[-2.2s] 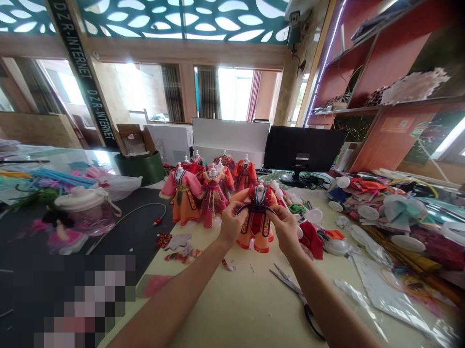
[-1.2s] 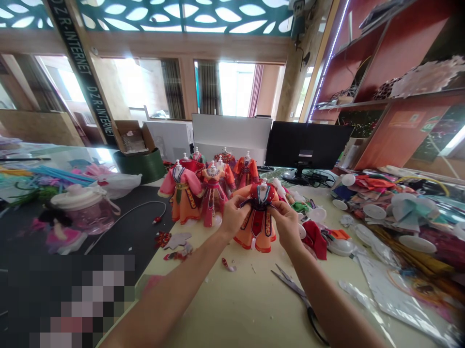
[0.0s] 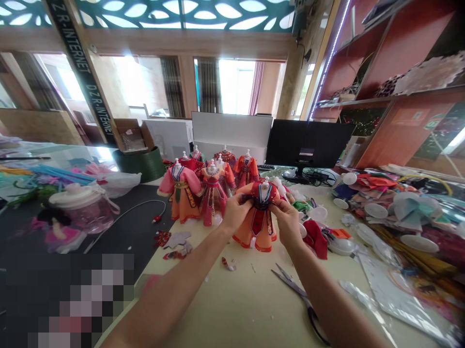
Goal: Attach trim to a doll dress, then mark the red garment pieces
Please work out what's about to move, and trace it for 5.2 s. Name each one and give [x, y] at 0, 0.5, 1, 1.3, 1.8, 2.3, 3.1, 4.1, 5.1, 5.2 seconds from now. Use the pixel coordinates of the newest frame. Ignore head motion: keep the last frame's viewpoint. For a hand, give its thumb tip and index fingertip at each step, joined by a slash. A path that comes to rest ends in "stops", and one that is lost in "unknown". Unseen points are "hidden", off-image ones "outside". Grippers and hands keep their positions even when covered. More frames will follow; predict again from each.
orange and red doll dress on a mini mannequin: [259, 215] [260, 215] [260, 215] [261, 215] [261, 217] [256, 223] [259, 250] [268, 268] [275, 283] [274, 285]
left hand: [254, 200]/[255, 200] [255, 198]/[247, 190] [254, 197]/[246, 195] [255, 197]/[254, 196] [259, 202]/[262, 204] [262, 211]/[261, 203] [260, 229]/[263, 221] [263, 241]/[269, 233] [272, 258]/[281, 241] [271, 258]/[281, 240]
right hand: [269, 204]/[268, 204] [269, 204]/[268, 203] [269, 204]/[268, 204] [269, 204]/[268, 204] [267, 205]/[266, 205] [265, 207]/[264, 208] [272, 226]/[267, 227] [277, 236]/[275, 233] [286, 248]/[283, 240] [285, 250]/[280, 241]

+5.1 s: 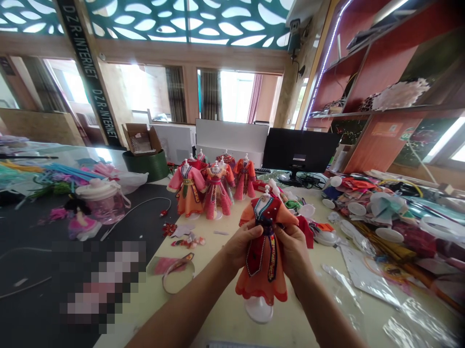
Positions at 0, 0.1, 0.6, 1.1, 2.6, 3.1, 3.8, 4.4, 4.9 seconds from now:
orange and red doll dress on a mini mannequin: [264, 248] [264, 250] [258, 250] [259, 240] [254, 241] [254, 240] [228, 226] [233, 224] [242, 230]
right hand: [273, 223]/[272, 220] [272, 225]/[270, 221] [270, 229]/[269, 219] [268, 225]/[269, 224] [266, 228]/[265, 222] [266, 228]/[265, 222] [305, 253]/[304, 253] [331, 257]/[326, 258] [319, 273]/[313, 274]

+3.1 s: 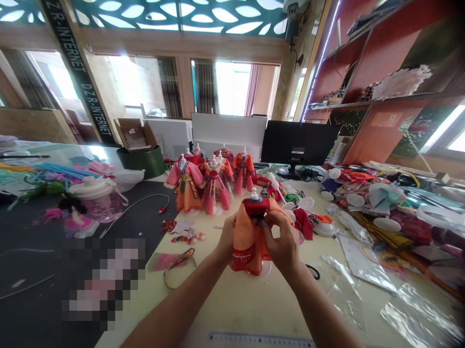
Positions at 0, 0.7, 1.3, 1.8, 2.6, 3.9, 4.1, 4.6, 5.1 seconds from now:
orange and red doll dress on a mini mannequin: [254, 234] [228, 221] [233, 219] [242, 224] [242, 225] [245, 226] stops
left hand: [249, 212]/[250, 206] [224, 196]/[227, 201] [235, 209]/[234, 212] [244, 217]/[241, 222] [245, 216]/[242, 222] [246, 221]/[243, 227] [247, 222]/[244, 228] [247, 221]/[244, 226] [245, 218]/[242, 224]
right hand: [266, 221]/[265, 216] [305, 245]/[304, 245] [330, 248]/[326, 249] [319, 264]/[312, 265] [313, 247]/[313, 248] [258, 223]/[256, 233] [259, 223]/[256, 232] [257, 224]/[254, 232] [256, 225]/[252, 226]

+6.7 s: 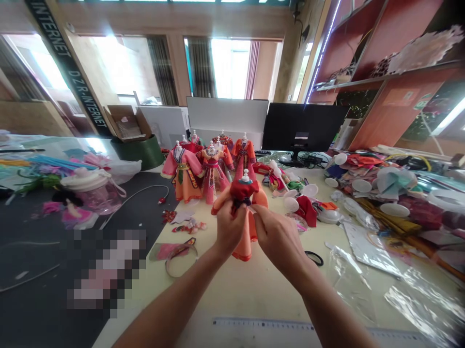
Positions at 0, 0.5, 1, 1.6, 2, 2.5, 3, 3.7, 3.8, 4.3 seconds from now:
orange and red doll dress on a mini mannequin: [243, 215] [244, 215] [244, 215] [246, 217] [240, 213] [244, 215] [234, 211] [234, 214] [235, 214] [257, 211]
left hand: [245, 205]/[243, 208] [246, 206]/[245, 208] [247, 207]/[246, 210] [249, 209]/[249, 211] [243, 205]/[243, 209] [247, 207]/[247, 211] [238, 201]/[239, 204] [245, 209]/[243, 197] [248, 212]/[245, 196] [236, 209]/[237, 192]
right hand: [258, 214]/[252, 215] [259, 209]/[256, 211] [258, 208]/[256, 210] [259, 208]/[255, 211] [257, 211]/[252, 206] [258, 209]/[254, 209] [258, 212]/[249, 201] [253, 186]/[254, 186] [255, 184]/[254, 186] [266, 175]/[263, 178]

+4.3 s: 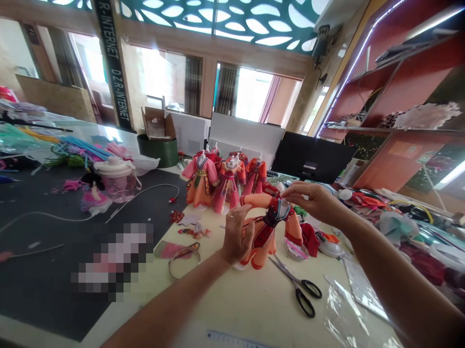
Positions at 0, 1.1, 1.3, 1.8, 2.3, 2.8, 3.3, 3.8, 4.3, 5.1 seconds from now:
left hand: [251, 222]/[253, 207] [253, 207]/[252, 197] [253, 207]/[252, 195] [247, 195]/[243, 188] [229, 190]/[229, 191] [229, 216]/[228, 215] [231, 218]/[231, 220] [231, 219]/[231, 224] [233, 216]/[235, 226] [231, 215]/[231, 212]
right hand: [285, 197]/[280, 199] [272, 196]/[266, 198] [272, 197]/[265, 196] [309, 203]/[300, 197] [309, 261]/[307, 264] [305, 268]/[305, 272] [308, 267]/[306, 271] [309, 264]/[307, 265] [310, 264]/[308, 267] [293, 226]/[290, 222]

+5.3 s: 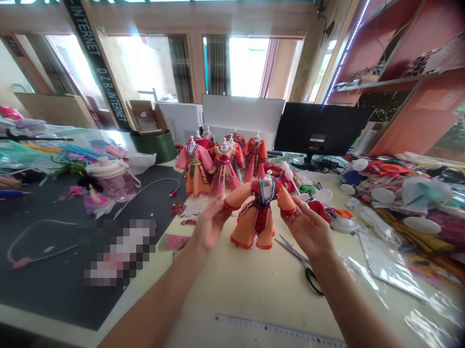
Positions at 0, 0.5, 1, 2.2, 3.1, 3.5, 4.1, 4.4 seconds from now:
orange and red doll dress on a mini mannequin: [259, 214] [259, 214] [260, 214] [260, 214] [259, 214] [261, 215] [267, 188] [270, 163]
left hand: [224, 201]/[225, 196] [215, 196]/[219, 186] [211, 192]/[216, 180] [210, 191]/[219, 183] [251, 182]/[250, 174] [274, 179]/[270, 175] [283, 142]/[280, 143] [280, 125]/[278, 126]
right hand: [303, 204]/[296, 197] [320, 199]/[305, 190] [320, 200]/[303, 193] [311, 204]/[298, 200] [291, 225]/[287, 233] [267, 252]/[265, 260] [257, 263]/[257, 275] [255, 270]/[255, 281]

